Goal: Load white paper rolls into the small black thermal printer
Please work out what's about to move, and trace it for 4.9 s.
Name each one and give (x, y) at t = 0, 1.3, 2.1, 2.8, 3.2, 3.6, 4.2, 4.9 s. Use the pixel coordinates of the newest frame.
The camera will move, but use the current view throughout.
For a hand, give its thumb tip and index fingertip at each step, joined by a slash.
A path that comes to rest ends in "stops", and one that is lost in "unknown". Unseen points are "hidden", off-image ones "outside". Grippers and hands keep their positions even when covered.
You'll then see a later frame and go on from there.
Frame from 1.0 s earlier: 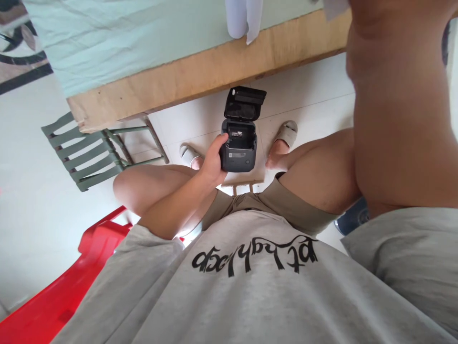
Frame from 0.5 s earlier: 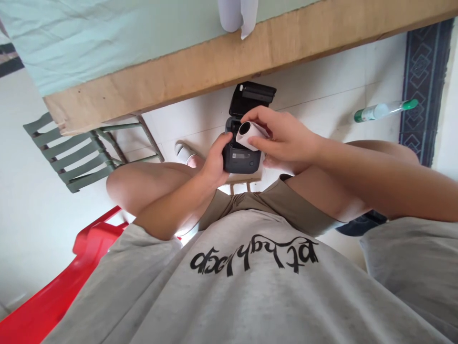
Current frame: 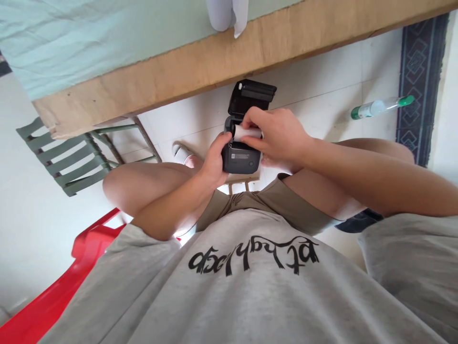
white paper roll with wide core: (247, 134) (249, 146) (239, 162) (238, 159) (235, 159) (239, 156) (241, 143) (295, 93)
left hand: (232, 124)/(237, 137) (250, 156)/(238, 136) (230, 128)/(237, 131) (217, 127)/(233, 131) (219, 126)/(233, 134) (222, 124)/(237, 131) (227, 127)/(237, 134) (231, 127)/(243, 136)
right hand: (246, 137)/(242, 128) (273, 116)/(260, 95) (241, 148)/(235, 115) (241, 155)/(225, 118) (243, 157)/(224, 120) (245, 146)/(230, 119) (249, 134)/(240, 134) (282, 96)/(266, 80)

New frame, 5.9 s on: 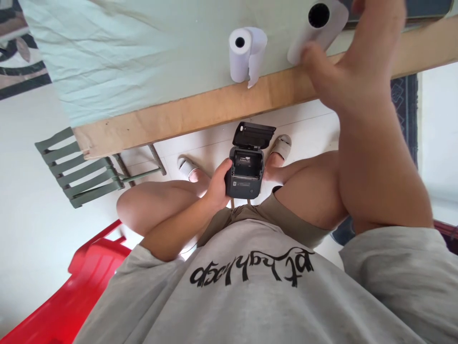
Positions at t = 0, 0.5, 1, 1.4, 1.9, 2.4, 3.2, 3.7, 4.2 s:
small black thermal printer: (245, 173) (243, 174) (244, 172) (248, 173) (249, 170) (255, 168) (250, 170) stops
white paper roll with wide core: (316, 31) (303, 57) stops
white paper roll with narrow core: (242, 54) (240, 55) (271, 151) (248, 154) (248, 165) (257, 171) (249, 187) (250, 182) (256, 165)
left hand: (233, 155)/(244, 162) (228, 158)/(235, 165) (230, 156)/(239, 160) (240, 156)/(242, 161) (248, 160)/(243, 162) (260, 177)/(246, 155) (240, 156)/(247, 156) (234, 146)/(244, 156) (240, 152)/(246, 159)
right hand: (309, 38)/outside (240, 75)/(229, 37) (267, 168)/(257, 125) (257, 157)/(239, 145) (249, 177)/(253, 173) (275, 129)/(272, 124) (249, 172)/(245, 143) (253, 176)/(240, 145) (267, 143)/(262, 149)

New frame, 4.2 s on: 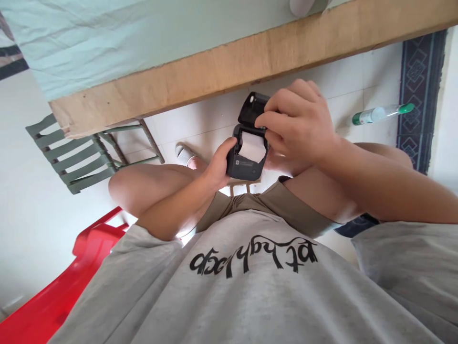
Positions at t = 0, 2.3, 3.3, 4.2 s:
white paper roll with wide core: (304, 6) (335, 35) (245, 143) (255, 162)
white paper roll with narrow core: (252, 147) (234, 25) stops
left hand: (236, 134)/(242, 142) (228, 136)/(237, 143) (236, 131)/(243, 140) (258, 159)/(247, 134)
right hand: (264, 121)/(259, 130) (283, 76)/outside (250, 149)/(254, 152) (269, 134)/(251, 118)

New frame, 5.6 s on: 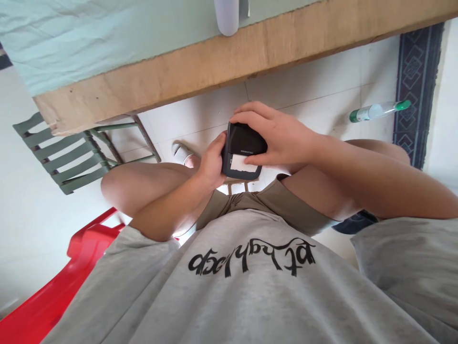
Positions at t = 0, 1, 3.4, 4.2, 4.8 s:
white paper roll with wide core: (242, 163) (248, 150) hidden hidden hidden
white paper roll with narrow core: (228, 16) (228, 16) (287, 120) (312, 169) (273, 195)
left hand: (226, 121)/(237, 136) (238, 129)/(237, 137) (223, 137)/(230, 147) (217, 126)/(230, 144) (219, 126)/(230, 144)
right hand: (246, 158)/(226, 123) (260, 149)/(250, 134) (293, 128)/(286, 84) (300, 178)/(312, 159) (270, 201)/(274, 187)

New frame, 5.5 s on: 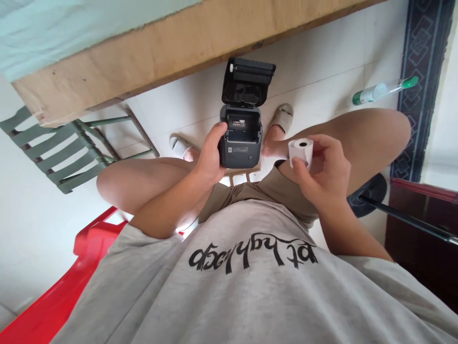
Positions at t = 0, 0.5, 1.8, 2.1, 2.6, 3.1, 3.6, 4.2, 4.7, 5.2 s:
small black thermal printer: (241, 139) (240, 138) (242, 134) (248, 136) (252, 135) (246, 140) stops
white paper roll with narrow core: (301, 152) (289, 154) (241, 131) (250, 138) (253, 157) (242, 161) (244, 155) (246, 157) (244, 159) (250, 144)
left hand: (226, 112)/(232, 129) (222, 108)/(238, 127) (242, 130)/(235, 128) (254, 143)/(240, 127) (254, 141)/(242, 123) (244, 132)/(240, 130) (221, 110)/(238, 128) (224, 112)/(237, 132) (227, 120)/(236, 131) (229, 118)/(238, 128)
right hand: (293, 159)/(303, 141) (284, 162)/(289, 147) (239, 147)/(244, 147) (287, 93)/(295, 98) (252, 127)/(254, 103) (244, 146)/(244, 110) (249, 144)/(249, 107) (249, 147)/(249, 111) (247, 156)/(247, 111) (255, 136)/(255, 106)

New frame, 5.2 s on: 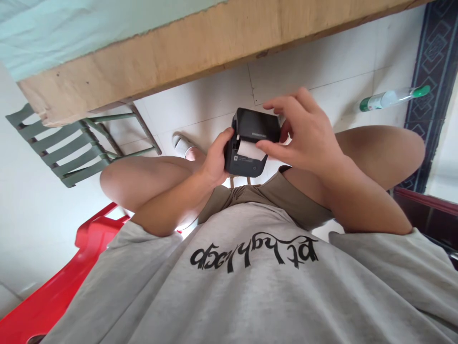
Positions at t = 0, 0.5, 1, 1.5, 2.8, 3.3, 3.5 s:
white paper roll with narrow core: (251, 150) (251, 143) (251, 149) (295, 100) outside stops
left hand: (231, 123)/(240, 133) (235, 127)/(241, 136) (240, 128)/(239, 139) (230, 127)/(241, 136) (229, 127)/(242, 138) (232, 125)/(241, 134) (233, 123)/(243, 132)
right hand: (257, 143)/(258, 112) (262, 135)/(259, 129) (262, 149)/(255, 133) (276, 112)/(279, 96) unknown

